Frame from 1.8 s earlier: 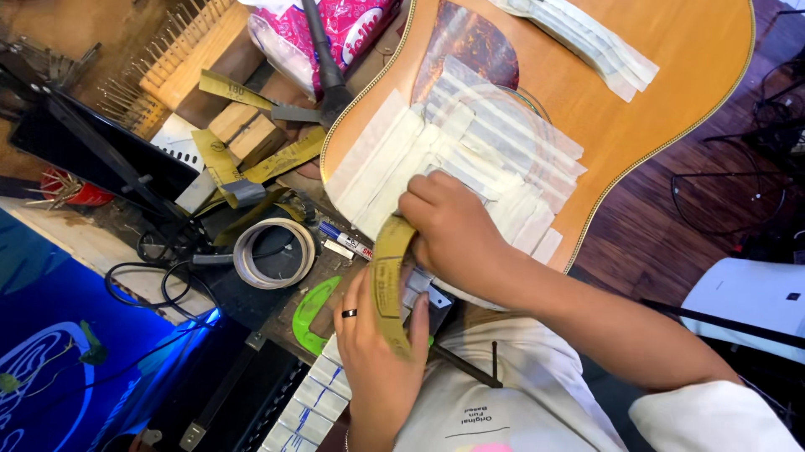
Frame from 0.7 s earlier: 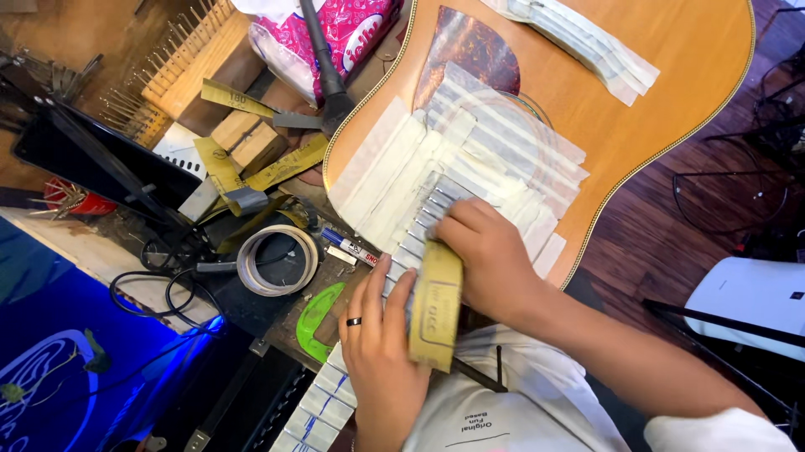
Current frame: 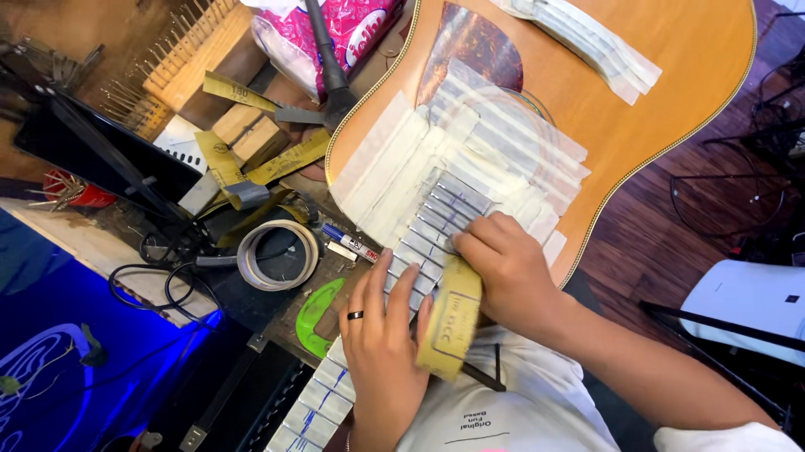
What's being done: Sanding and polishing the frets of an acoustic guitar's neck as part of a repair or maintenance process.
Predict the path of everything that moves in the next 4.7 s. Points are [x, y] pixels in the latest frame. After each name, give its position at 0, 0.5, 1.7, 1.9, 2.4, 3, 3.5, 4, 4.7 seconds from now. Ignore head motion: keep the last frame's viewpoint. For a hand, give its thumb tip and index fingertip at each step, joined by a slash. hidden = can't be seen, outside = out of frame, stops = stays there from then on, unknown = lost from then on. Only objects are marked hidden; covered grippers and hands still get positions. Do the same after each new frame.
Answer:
yellow-backed sandpaper strip: [453, 314] [457, 317] [403, 271] [467, 311] [465, 313] [474, 321] [476, 315] [483, 317] [413, 274]
right hand: [449, 252]/[456, 247] [452, 252]/[459, 249] [426, 228]/[433, 228] [450, 250]/[457, 249] [453, 252]/[456, 250] [461, 256]/[465, 252] [461, 254]/[465, 249] [467, 255]/[466, 249] [429, 229]/[436, 230]

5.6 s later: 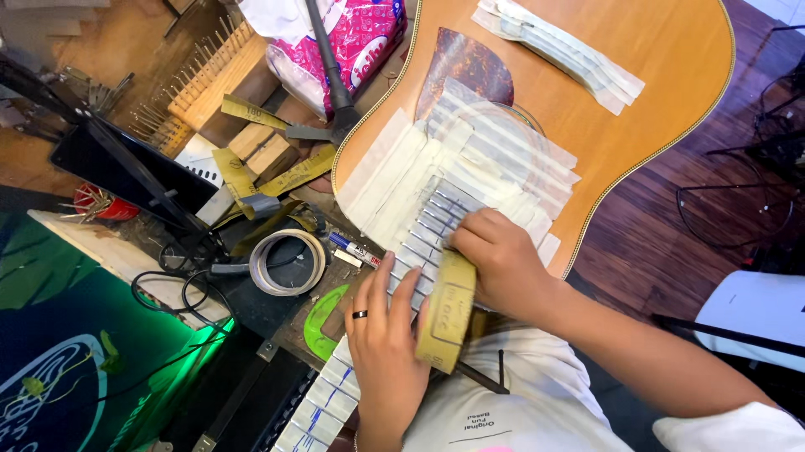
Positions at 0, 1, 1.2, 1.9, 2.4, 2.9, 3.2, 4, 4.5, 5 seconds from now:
yellow-backed sandpaper strip: [449, 305] [459, 308] [387, 267] [460, 323] [470, 322] [466, 308] [500, 321] [417, 276] [391, 269] [392, 271]
left hand: [424, 300]/[416, 274] [426, 312]/[421, 273] [427, 296]/[402, 268] [428, 297]/[420, 272] [426, 297]/[420, 273] [424, 295]/[416, 270] [423, 290]/[417, 269] [412, 292]/[411, 266] [423, 296]/[401, 266] [419, 288]/[400, 258]
right hand: [446, 249]/[450, 246] [462, 256]/[466, 256] [424, 231]/[432, 229] [458, 257]/[467, 259] [462, 260]/[461, 255] [450, 256]/[457, 254] [466, 264]/[469, 252] [409, 225]/[419, 221] [421, 229]/[423, 223] [424, 229]/[424, 222]

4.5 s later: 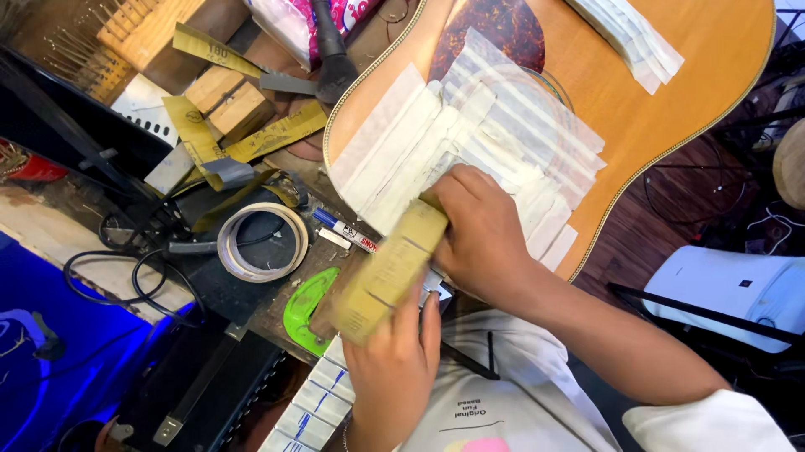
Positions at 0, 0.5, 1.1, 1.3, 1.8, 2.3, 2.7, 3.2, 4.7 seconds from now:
yellow-backed sandpaper strip: [394, 266] [395, 268] [410, 278] [473, 316] [481, 317] [478, 318] [462, 315] [456, 311] [426, 285]
left hand: [432, 299]/[407, 264] [429, 292]/[408, 258] [435, 299]/[416, 281] [428, 294]/[425, 270] stops
right hand: [428, 220]/[432, 213] [432, 219]/[433, 212] [440, 227]/[446, 220] [461, 247]/[468, 236] [467, 244]/[474, 240] [464, 248]/[473, 245] [459, 244]/[462, 236] [460, 246]/[462, 235] [442, 232]/[443, 224]

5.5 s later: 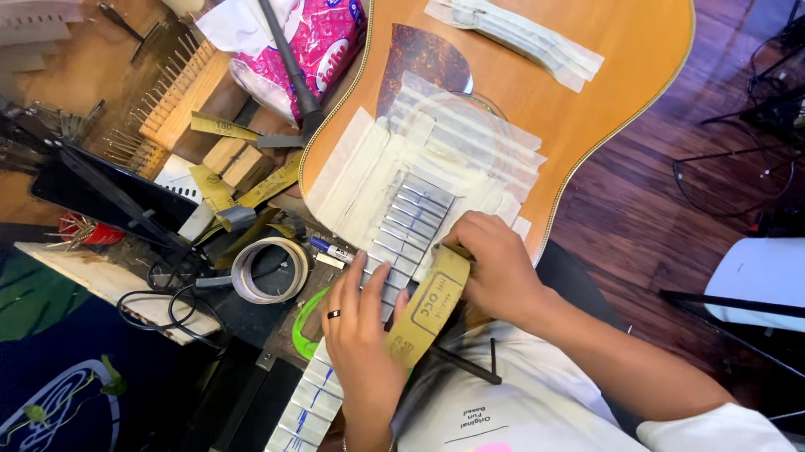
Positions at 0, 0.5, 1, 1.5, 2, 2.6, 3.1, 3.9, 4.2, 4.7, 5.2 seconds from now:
yellow-backed sandpaper strip: [430, 301] [541, 244] [556, 220] [583, 225] [581, 188] [579, 208] [582, 219] [596, 224] [599, 224] [595, 225] [595, 239]
left hand: [402, 291]/[387, 267] [370, 412]/[374, 355] outside [375, 308]/[426, 333] [496, 303]/[528, 316] [490, 292]/[510, 309] [490, 284]/[506, 300] [466, 264]/[482, 283] [462, 262]/[479, 281] [453, 256]/[468, 276] [455, 260]/[475, 279]
right hand: [450, 262]/[449, 255] [451, 235]/[465, 244] [460, 234]/[465, 240] [474, 225]/[475, 228] [460, 218]/[454, 217] [457, 224]/[453, 221] [464, 224]/[462, 220] [478, 219]/[474, 216] [478, 222]/[477, 216] [472, 223]/[470, 219] [475, 224]/[473, 222]

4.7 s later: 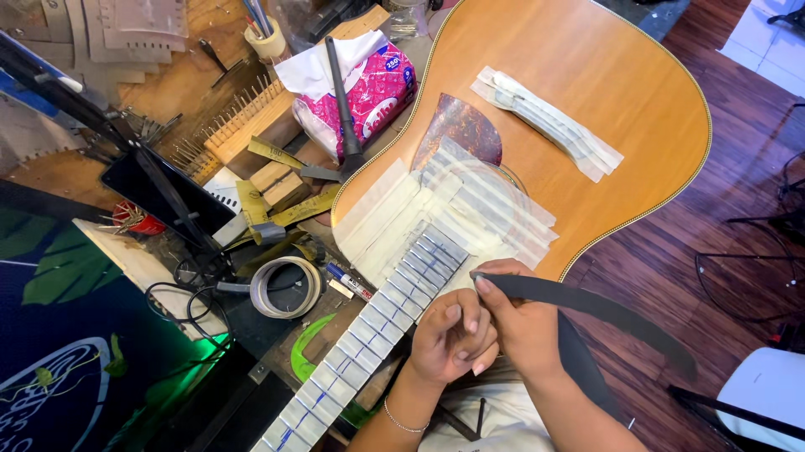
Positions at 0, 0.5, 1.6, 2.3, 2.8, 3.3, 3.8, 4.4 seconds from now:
yellow-backed sandpaper strip: [596, 305] [594, 319] [614, 305] [607, 304] [600, 324] [602, 317] [607, 318] [611, 312]

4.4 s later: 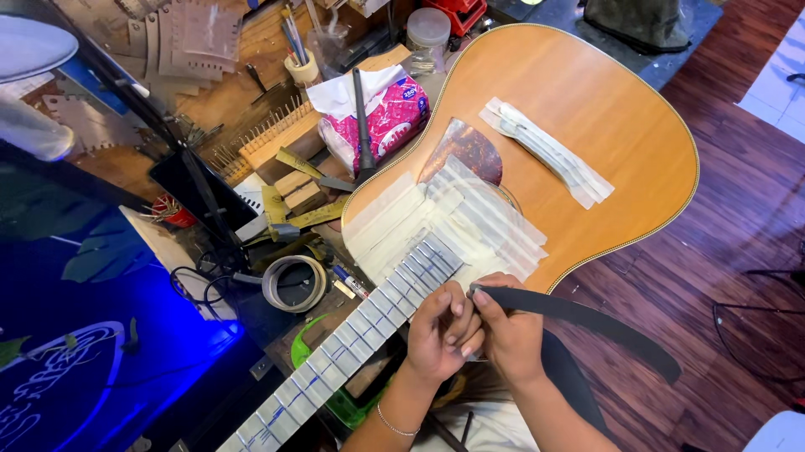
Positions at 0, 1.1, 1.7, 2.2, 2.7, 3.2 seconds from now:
yellow-backed sandpaper strip: [587, 319] [587, 302] [571, 299] [591, 302] [524, 296] [495, 339]
left hand: [451, 293]/[455, 314] [447, 292]/[456, 312] [440, 295]/[452, 313] [460, 287]/[472, 307] [458, 268]/[459, 270] [438, 272]/[449, 264]
right hand: [479, 293]/[481, 289] [474, 287]/[474, 284] [469, 290]/[465, 288] [480, 282]/[479, 278] [483, 276]/[489, 270] [450, 290]/[453, 278]

